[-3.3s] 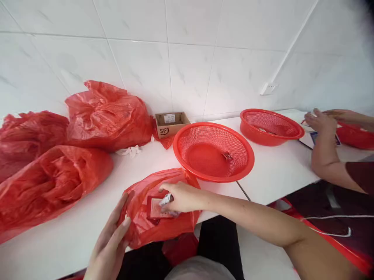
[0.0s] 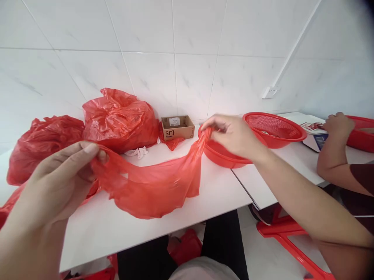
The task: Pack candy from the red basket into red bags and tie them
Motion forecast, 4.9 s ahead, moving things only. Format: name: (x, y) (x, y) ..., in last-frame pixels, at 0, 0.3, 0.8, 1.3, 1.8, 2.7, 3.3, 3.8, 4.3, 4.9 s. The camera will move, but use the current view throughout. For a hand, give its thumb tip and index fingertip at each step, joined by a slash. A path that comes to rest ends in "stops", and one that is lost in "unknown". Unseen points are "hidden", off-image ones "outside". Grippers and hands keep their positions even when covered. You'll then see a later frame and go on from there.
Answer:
small red plastic bag: (152, 185) (152, 162) (158, 191) (153, 184) (166, 182) (161, 187) (171, 199) (165, 184) (169, 199) (166, 197)
left hand: (94, 144)/(99, 156) (120, 125)/(123, 106) (168, 139)/(167, 154) (158, 140)/(161, 153) (153, 152)/(163, 148) (145, 170)/(158, 168) (168, 168)/(165, 185) (163, 176)/(164, 174) (163, 179)/(157, 178) (162, 178)/(168, 176)
right hand: (209, 132)/(204, 131) (197, 118)/(194, 112) (162, 138)/(161, 133) (157, 162)/(164, 160) (162, 156)/(152, 153) (167, 140)/(170, 148) (157, 156)/(154, 150) (172, 171)/(175, 168) (169, 183)/(166, 184) (168, 180)/(167, 182)

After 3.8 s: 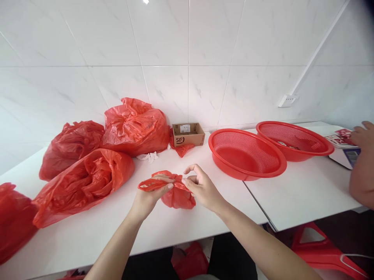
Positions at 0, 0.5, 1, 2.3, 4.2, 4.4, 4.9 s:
small red plastic bag: (174, 191) (178, 208) (175, 206) hidden hidden hidden hidden
right hand: (182, 179)/(185, 176) (178, 191)/(176, 191) (178, 188)/(176, 189) (197, 209)/(197, 212) (194, 211)/(195, 213) (196, 210)/(196, 212) (193, 208)/(193, 212)

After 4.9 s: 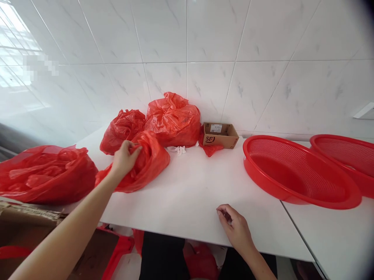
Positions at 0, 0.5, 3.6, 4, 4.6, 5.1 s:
small red plastic bag: hidden hidden hidden (199, 209) (210, 211) (207, 207)
red plastic mesh basket: (346, 159) (346, 159) (243, 161) (284, 175) stops
open red sack of plastic bags: (137, 163) (149, 168) (177, 162) stops
left hand: (140, 146)/(134, 149) (161, 165)/(157, 169) unknown
right hand: (219, 210)/(218, 214) (160, 177)/(161, 163) (265, 203)/(249, 200) (261, 198)/(251, 180) (242, 221)/(231, 212) (237, 217)/(227, 215)

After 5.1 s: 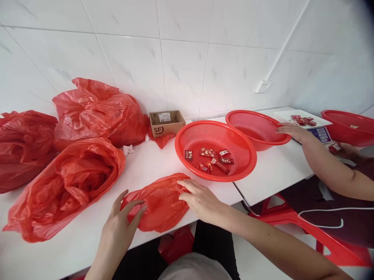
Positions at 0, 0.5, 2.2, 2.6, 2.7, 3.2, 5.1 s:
small red plastic bag: (161, 204) (167, 210) hidden (146, 204) (148, 204) (148, 200) (142, 206)
bunch of red wrapped candies: (205, 167) (205, 164) (157, 201) stops
bunch of red and white candies: (225, 158) (225, 158) (221, 156) (220, 156) (213, 146) (164, 195) (164, 195)
bunch of red and gold candies: (207, 152) (207, 152) (207, 152) (207, 152) (207, 152) hidden (156, 181)
left hand: (140, 206)/(140, 204) (143, 215)/(143, 194) unknown
right hand: (187, 200)/(180, 201) (205, 172)/(199, 170) (224, 168)/(221, 161) (222, 163)/(216, 158) (210, 156)/(206, 151) (180, 157)/(177, 152) (156, 191)/(153, 176)

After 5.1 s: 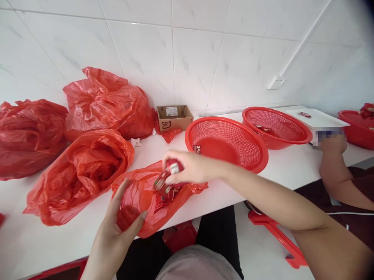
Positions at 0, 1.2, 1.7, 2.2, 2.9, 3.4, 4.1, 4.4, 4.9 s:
small red plastic bag: (153, 198) (141, 210) (125, 204) (165, 219) (146, 202) (163, 201) (153, 190) (162, 198) (164, 197)
bunch of red and gold candies: (167, 174) (147, 215) hidden hidden hidden hidden hidden hidden hidden
left hand: (144, 205)/(127, 180) (107, 225)/(104, 232) unknown
right hand: (169, 184)/(164, 170) (174, 181)/(164, 171) (196, 137)/(195, 131) (125, 155)/(114, 151) (163, 179)/(160, 167) (157, 168)/(151, 174) (166, 157)/(165, 163) (171, 170)/(167, 173) (176, 173)/(173, 176)

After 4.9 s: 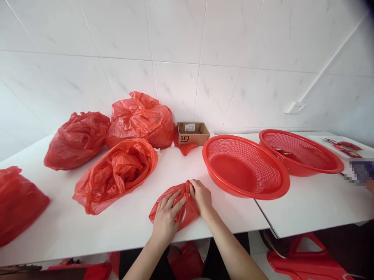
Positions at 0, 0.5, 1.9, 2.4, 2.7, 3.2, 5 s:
small red plastic bag: (178, 206) (176, 204) (174, 208) (180, 219) (179, 219) (179, 220) hidden
left hand: (175, 208)/(187, 196) (166, 190)/(178, 186) (176, 198)/(176, 196) (178, 195)/(175, 196) (179, 195)/(176, 191) (176, 194)/(182, 190) unknown
right hand: (191, 185)/(188, 187) (184, 176)/(180, 182) (187, 194)/(182, 189) (183, 202)/(180, 205) (184, 193)/(182, 195) (184, 192)/(180, 192) (192, 212)/(191, 213)

